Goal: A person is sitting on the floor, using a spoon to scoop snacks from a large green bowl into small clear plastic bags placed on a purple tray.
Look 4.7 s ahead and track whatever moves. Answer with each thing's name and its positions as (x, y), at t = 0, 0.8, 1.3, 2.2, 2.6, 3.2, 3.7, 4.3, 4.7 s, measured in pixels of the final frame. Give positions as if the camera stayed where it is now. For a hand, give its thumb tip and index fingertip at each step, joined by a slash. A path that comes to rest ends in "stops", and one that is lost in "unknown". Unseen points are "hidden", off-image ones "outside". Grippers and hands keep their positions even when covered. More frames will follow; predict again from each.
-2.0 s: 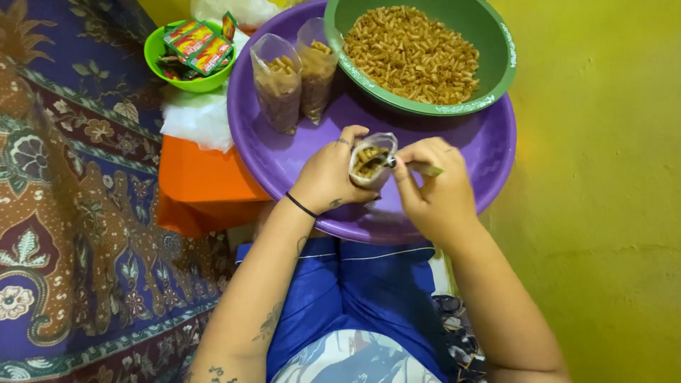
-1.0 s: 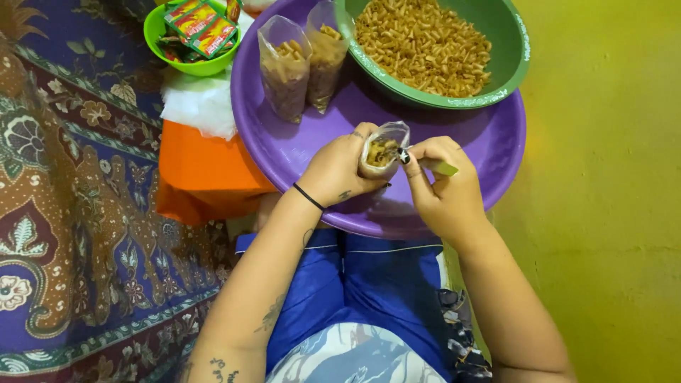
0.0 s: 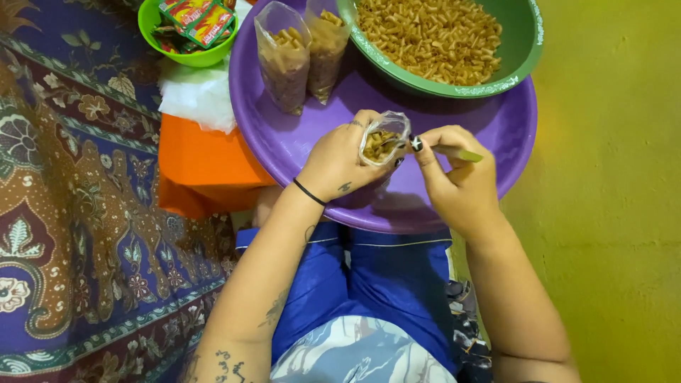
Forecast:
metal spoon: (426, 146) (432, 151) (431, 146) (433, 142) (444, 137) (435, 145) (435, 146) (421, 153) (438, 145)
left hand: (394, 166)/(379, 126) (379, 183)/(368, 104) (384, 181)/(378, 105) (388, 175)/(376, 117) (397, 171)/(378, 117) (390, 181)/(380, 120) (394, 171)/(379, 120) stops
right hand: (413, 143)/(414, 153) (424, 146)/(422, 160) (420, 139)/(416, 152) (424, 136)/(423, 150) (434, 129)/(426, 142) (425, 135)/(419, 146) (423, 139)/(419, 149) (408, 149)/(409, 160) (426, 139)/(424, 151)

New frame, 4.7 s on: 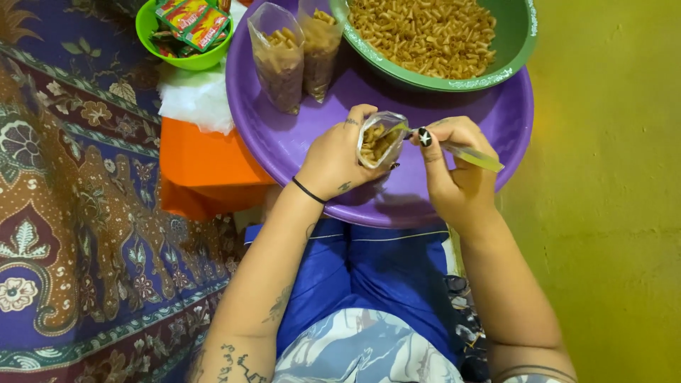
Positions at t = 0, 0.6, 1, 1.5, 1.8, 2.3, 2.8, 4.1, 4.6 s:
metal spoon: (432, 138) (419, 148) (448, 130) outside (450, 2) (455, 16) (456, 26) (440, 102) (432, 139)
left hand: (389, 169)/(374, 113) (388, 171)/(376, 116) (384, 175)/(377, 111) (392, 173)/(370, 104) (395, 161)/(369, 102) (399, 161)/(389, 134) (399, 161)/(382, 120) (386, 173)/(372, 111) (386, 165)/(376, 119)
right hand: (420, 132)/(418, 144) (409, 143)/(406, 154) (437, 120)/(431, 135) outside outside/(449, 0) (470, 14)/(463, 13) (469, 17)/(451, 25) (453, 91)/(433, 97) (424, 131)/(421, 148)

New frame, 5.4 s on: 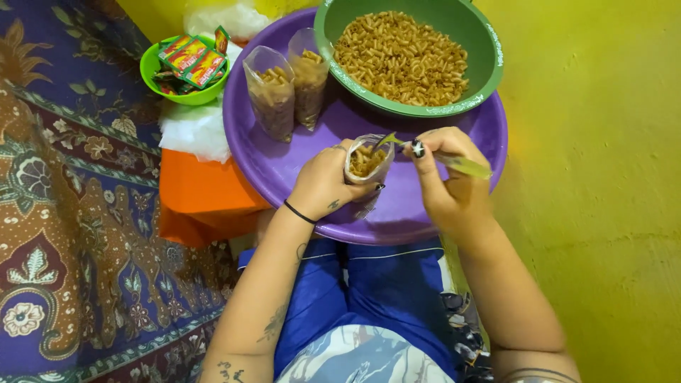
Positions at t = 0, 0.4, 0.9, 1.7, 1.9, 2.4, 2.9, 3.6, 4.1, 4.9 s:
metal spoon: (424, 151) (415, 156) (403, 156) (404, 156) (414, 152) (410, 154) (418, 156) (397, 164) (410, 161) (419, 144)
left hand: (376, 190)/(362, 153) (371, 197)/(360, 151) (371, 197)/(354, 132) (375, 189)/(360, 136) (378, 186)/(360, 143) (370, 180)/(362, 139) (374, 187)/(361, 135) (374, 201)/(362, 133) (378, 193)/(360, 138) (353, 158)/(334, 132)
right hand: (414, 143)/(410, 157) (408, 149)/(406, 164) (395, 149)/(398, 162) (391, 152)/(394, 166) (399, 145)/(399, 158) (400, 149)/(399, 159) (406, 150)/(405, 161) (387, 164)/(391, 173) (399, 158)/(396, 165) (393, 135)/(387, 126)

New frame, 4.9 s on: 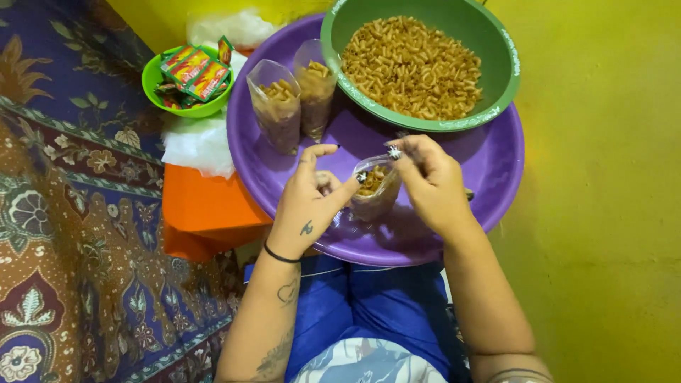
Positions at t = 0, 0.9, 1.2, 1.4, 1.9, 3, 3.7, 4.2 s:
metal spoon: (424, 170) (415, 168) (417, 168) (419, 172) (446, 173) (453, 151) (517, 106) (442, 85)
clear plastic snack bag: (373, 187) (372, 190) (374, 188) (376, 183) (372, 187) (367, 185) (372, 171) (372, 166)
left hand: (355, 185)/(335, 156) (345, 181)/(342, 145) (383, 201)/(365, 179) (371, 190)/(366, 185) (358, 162)/(335, 138) (362, 229)/(339, 162) (368, 204)/(357, 142) (368, 198)/(353, 141)
right hand: (396, 161)/(390, 151) (409, 177)/(392, 161) (411, 174)/(394, 159) (412, 177)/(397, 155) (430, 158)/(430, 161) (376, 154)/(376, 146) (548, 59)/(488, 80) (461, 81)/(463, 82)

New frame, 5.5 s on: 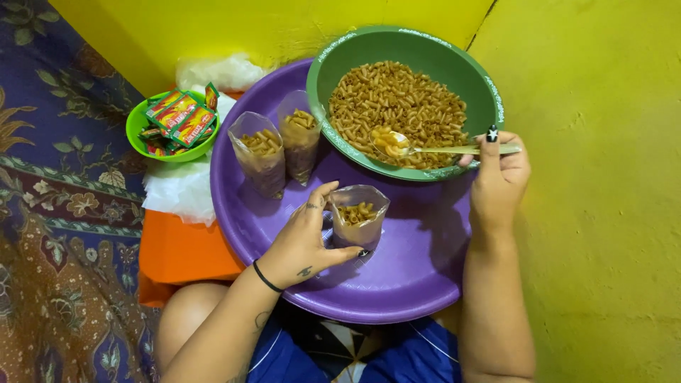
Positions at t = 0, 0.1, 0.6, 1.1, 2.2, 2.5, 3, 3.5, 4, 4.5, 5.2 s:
metal spoon: (442, 150) (445, 153) (428, 172) (444, 129) (427, 153) (433, 160) (422, 186) (412, 217) (397, 218) (391, 224) (385, 224)
left hand: (354, 255)/(332, 185) (353, 254)/(334, 184) (357, 252)/(341, 190) (360, 244)/(335, 188) (334, 216)/(346, 215) (336, 224)/(330, 190) (354, 256)/(341, 190) (351, 251)/(338, 187) (353, 255)/(336, 186) (351, 261)/(337, 186) (358, 259)/(340, 186)
right hand: (493, 132)/(484, 141) (500, 135)/(488, 144) (480, 158)/(468, 167) (480, 139)/(470, 130) (473, 143)/(464, 143) (489, 151)/(476, 151) (480, 202)/(464, 190) (445, 214)/(440, 215) (414, 227)/(410, 222) (415, 228)/(412, 228) (408, 234)/(401, 228)

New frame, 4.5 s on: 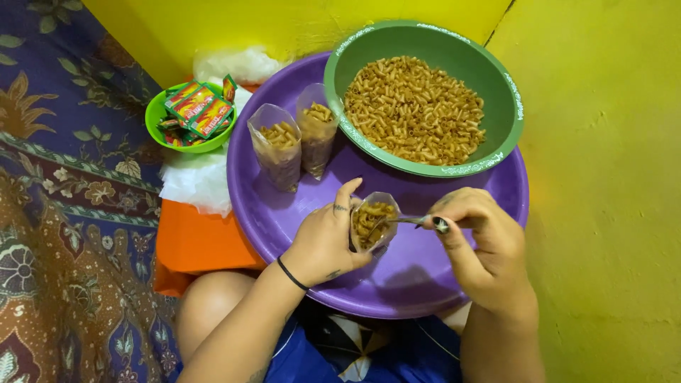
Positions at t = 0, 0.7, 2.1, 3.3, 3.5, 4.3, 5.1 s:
metal spoon: (413, 220) (405, 220) (425, 219) (441, 221) (428, 213) (434, 216) (466, 149)
clear plastic snack bag: (373, 223) (376, 224) (370, 231) (375, 221) (375, 223) (374, 219) (364, 209)
left hand: (365, 257)/(354, 181) (372, 256)/(357, 182) (359, 243)/(357, 183) (382, 249)/(360, 188) (369, 253)/(361, 190) (380, 246)/(361, 187) (363, 239)/(348, 176)
right hand: (437, 225)/(434, 224) (429, 230)/(423, 225) (455, 226)/(450, 221) (476, 230)/(469, 226) (452, 215)/(449, 212) (461, 222)/(455, 218) (510, 155)/(508, 149)

